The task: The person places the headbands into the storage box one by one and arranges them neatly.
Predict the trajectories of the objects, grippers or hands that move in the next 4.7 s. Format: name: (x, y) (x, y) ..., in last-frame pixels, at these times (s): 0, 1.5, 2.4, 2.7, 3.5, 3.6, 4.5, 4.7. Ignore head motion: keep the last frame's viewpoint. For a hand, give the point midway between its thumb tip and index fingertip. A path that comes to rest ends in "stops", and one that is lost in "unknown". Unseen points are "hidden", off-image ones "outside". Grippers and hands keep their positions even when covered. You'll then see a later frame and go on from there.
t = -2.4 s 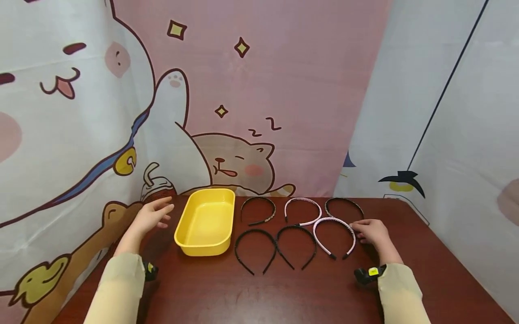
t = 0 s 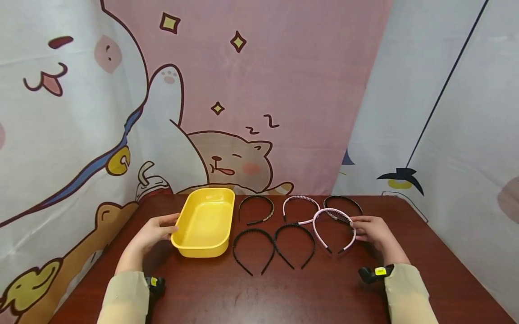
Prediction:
pink toothed headband: (334, 228) (319, 212) (299, 209) (288, 208) (267, 197) (264, 197) (235, 191) (229, 191)
right hand: (356, 223) (342, 205) (322, 200) (311, 198) (290, 187) (287, 185) (257, 181) (250, 181)

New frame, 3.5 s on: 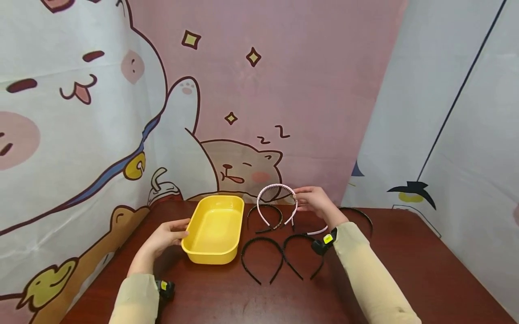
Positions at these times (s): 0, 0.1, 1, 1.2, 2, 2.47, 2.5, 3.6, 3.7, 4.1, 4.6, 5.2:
pink toothed headband: (277, 204) (274, 204) (245, 198) (239, 198) (225, 204) (223, 207) (223, 207) (218, 218) (218, 219) (219, 222) (220, 229) (220, 229)
right hand: (300, 195) (296, 193) (267, 188) (260, 188) (245, 192) (242, 195) (242, 195) (235, 205) (235, 206) (234, 208) (235, 208) (241, 200)

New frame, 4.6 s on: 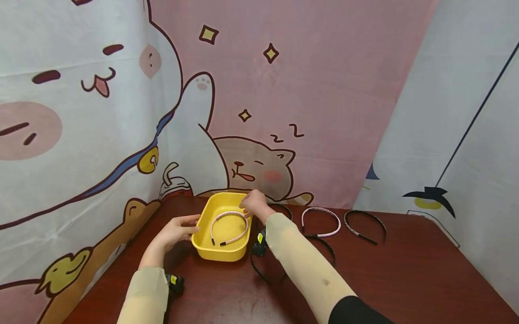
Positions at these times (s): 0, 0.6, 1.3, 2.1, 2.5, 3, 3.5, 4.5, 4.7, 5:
right hand: (246, 206) (253, 199) (289, 197) (326, 219) (337, 230) (339, 241) (336, 245) stops

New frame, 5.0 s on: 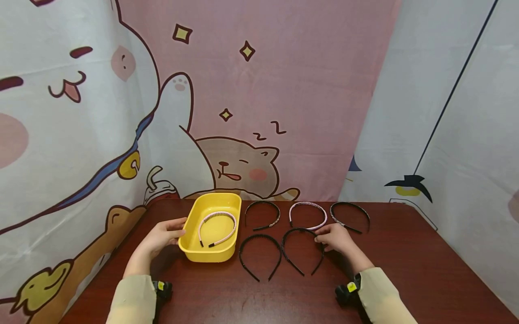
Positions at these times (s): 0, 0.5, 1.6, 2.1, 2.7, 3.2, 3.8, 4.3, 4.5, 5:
thin black headband: (303, 248) (304, 250) (305, 253) (307, 253) (306, 245) (305, 238) (298, 237) (295, 229) (292, 226) (281, 216)
right hand: (321, 239) (322, 238) (322, 240) (323, 239) (325, 232) (325, 227) (320, 225) (317, 217) (314, 213) (304, 206)

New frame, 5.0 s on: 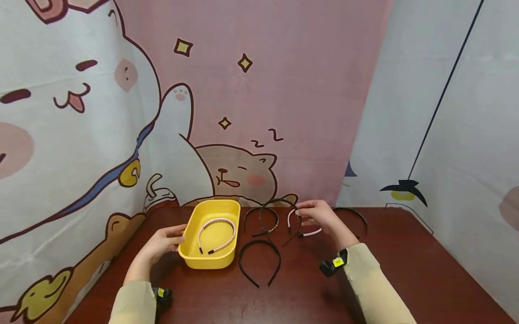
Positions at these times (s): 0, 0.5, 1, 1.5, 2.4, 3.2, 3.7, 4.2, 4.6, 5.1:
thin black headband: (280, 221) (270, 215) (262, 211) (255, 207) (244, 204) (231, 201) (225, 201) (218, 205) (215, 211) (215, 215)
right hand: (302, 210) (293, 205) (283, 201) (276, 197) (264, 193) (252, 192) (246, 192) (240, 197) (236, 204) (235, 208)

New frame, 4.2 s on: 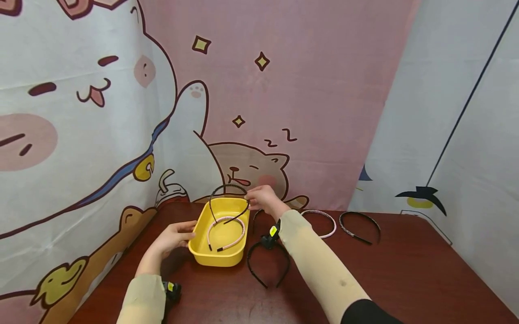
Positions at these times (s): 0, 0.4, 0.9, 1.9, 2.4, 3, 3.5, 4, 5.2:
thin black headband: (230, 203) (226, 210) (225, 213) (223, 221) (224, 224) (227, 231) stops
right hand: (251, 196) (247, 203) (246, 207) (243, 212) (242, 215) (244, 215) (248, 209) (263, 212) (290, 248)

